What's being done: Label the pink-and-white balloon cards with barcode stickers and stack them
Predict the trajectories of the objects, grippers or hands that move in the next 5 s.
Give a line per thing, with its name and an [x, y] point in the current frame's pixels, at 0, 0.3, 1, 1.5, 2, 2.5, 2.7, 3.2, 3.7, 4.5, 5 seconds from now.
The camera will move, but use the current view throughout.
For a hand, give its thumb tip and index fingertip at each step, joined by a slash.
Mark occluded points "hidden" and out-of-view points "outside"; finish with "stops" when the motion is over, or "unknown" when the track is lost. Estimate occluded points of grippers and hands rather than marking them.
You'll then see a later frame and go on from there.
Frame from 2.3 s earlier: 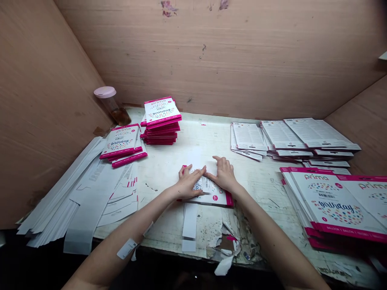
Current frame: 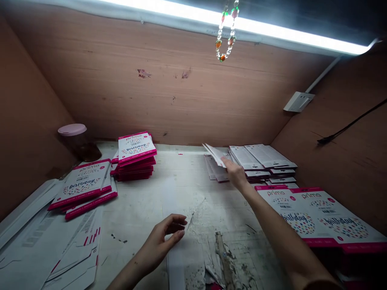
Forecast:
pink-and-white balloon card bundle: [218, 155] [232, 215] [237, 242] [237, 253] [237, 228] [171, 229] [175, 228] stops
white paper strip: [163, 283] [163, 283] [163, 283] [163, 283] [163, 283] [163, 283] [163, 283] [159, 283] [157, 287] [161, 249] [163, 245]
left hand: [183, 228]/[186, 220] [198, 234]/[182, 198] [205, 237]/[206, 232] [207, 242]/[209, 224] [205, 229]/[204, 222] [159, 233]/[149, 212] [174, 265]/[171, 216] [175, 264]/[171, 216] [175, 265]/[174, 213] [168, 230]/[177, 215] [172, 235]/[177, 219]
right hand: [229, 168]/[221, 160] [253, 226]/[247, 211] [225, 181]/[217, 176] outside/[260, 235] [248, 240]/[250, 230] [189, 218]/[195, 216] [191, 215]/[197, 210] [170, 187]/[170, 181] [174, 264]/[169, 262] [173, 226]/[175, 231] [173, 225]/[174, 230]

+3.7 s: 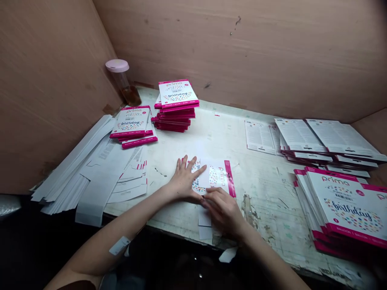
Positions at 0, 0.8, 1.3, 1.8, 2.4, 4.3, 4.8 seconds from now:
pink-and-white balloon card bundle: [207, 179] [207, 179] [207, 179] [207, 179] [207, 179] [207, 179] outside
white paper strip: [205, 214] [206, 187] [207, 185] hidden hidden hidden hidden
white barcode sticker: hidden [132, 252] [132, 252] [132, 252] [166, 270] hidden hidden
left hand: [204, 204]/[206, 167] [200, 179]/[209, 170] [204, 183]/[210, 173] [206, 187]/[208, 172] [206, 187]/[207, 174] [211, 166]/[202, 160] unknown
right hand: [207, 204]/[203, 201] [206, 176]/[208, 181] [205, 176]/[206, 180] [162, 221]/[157, 208] [181, 253]/[181, 260] [225, 193]/[235, 181] outside

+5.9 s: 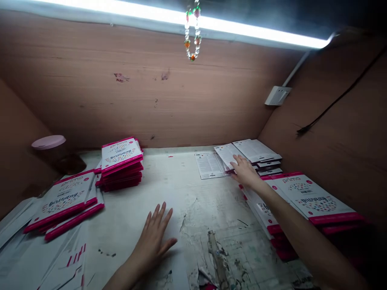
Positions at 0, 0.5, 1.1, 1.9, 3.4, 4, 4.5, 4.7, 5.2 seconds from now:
pink-and-white balloon card bundle: [229, 155] [229, 155] [231, 154] [205, 235] [176, 237] stops
white paper strip: [178, 262] [178, 262] [178, 262] [178, 262] [178, 262] outside outside [179, 285] [173, 269]
left hand: [171, 236]/[172, 211] [158, 245]/[162, 225] [161, 253]/[168, 231] [183, 234]/[180, 229] [170, 279]/[172, 224] [171, 277]/[171, 223] [170, 276]/[175, 220] stops
right hand: [235, 176]/[231, 165] [237, 172]/[230, 160] [240, 161]/[234, 156] [225, 200]/[215, 184] [191, 222]/[196, 211] [173, 197]/[172, 197] outside outside [186, 272]/[174, 268]

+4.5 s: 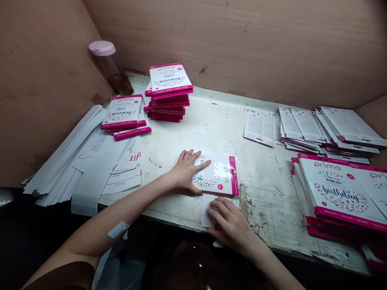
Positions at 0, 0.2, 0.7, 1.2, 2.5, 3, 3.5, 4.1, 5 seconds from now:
white paper strip: [208, 211] [210, 204] [210, 193] [211, 181] hidden hidden hidden hidden hidden
white barcode sticker: [125, 234] [125, 234] [125, 234] [125, 234] [137, 245] [146, 262] hidden hidden hidden
white barcode sticker: [118, 230] [118, 230] [118, 230] [118, 230] [118, 230] [118, 230] [118, 230] [118, 230] [142, 244]
left hand: [200, 196]/[210, 161] [201, 196]/[210, 161] [202, 197]/[211, 161] [204, 197]/[212, 162] [209, 180]/[211, 164] [209, 179]/[211, 163] [209, 179]/[211, 156] [209, 180]/[211, 153] [228, 162]/[224, 145]
right hand: [209, 220]/[207, 209] [215, 217]/[208, 209] [220, 200]/[210, 193] [211, 169]/[210, 171] [151, 241]/[141, 239] [158, 273]/[154, 275] unknown

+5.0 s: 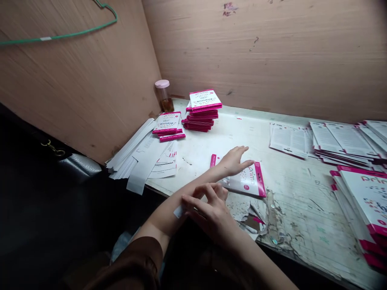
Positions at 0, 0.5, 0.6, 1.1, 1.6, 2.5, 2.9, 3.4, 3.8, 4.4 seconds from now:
white barcode sticker: [180, 211] [202, 223] [239, 181] [236, 161] stops
left hand: [253, 162]/[249, 149] [239, 157]/[241, 152] [233, 162]/[235, 162] [238, 177]/[238, 168] [238, 176]/[240, 168] [239, 173]/[238, 166] [238, 173]/[237, 166] [239, 173]/[238, 166] [238, 173]/[238, 167] [233, 173]/[234, 164]
right hand: [189, 208]/[183, 198] [220, 218]/[216, 218] [241, 183]/[239, 185] [240, 157]/[240, 162] [240, 157]/[241, 161] [239, 157]/[239, 162] [239, 156]/[239, 161] [239, 158]/[239, 162] [238, 158]/[238, 162] [241, 154]/[241, 152]

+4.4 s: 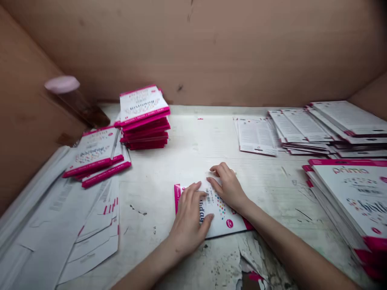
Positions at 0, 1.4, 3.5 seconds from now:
pink-and-white balloon card bundle: [212, 208] outside hidden
left hand: [207, 212]/[207, 197] [338, 267]/[276, 204] [34, 202]/[52, 193]

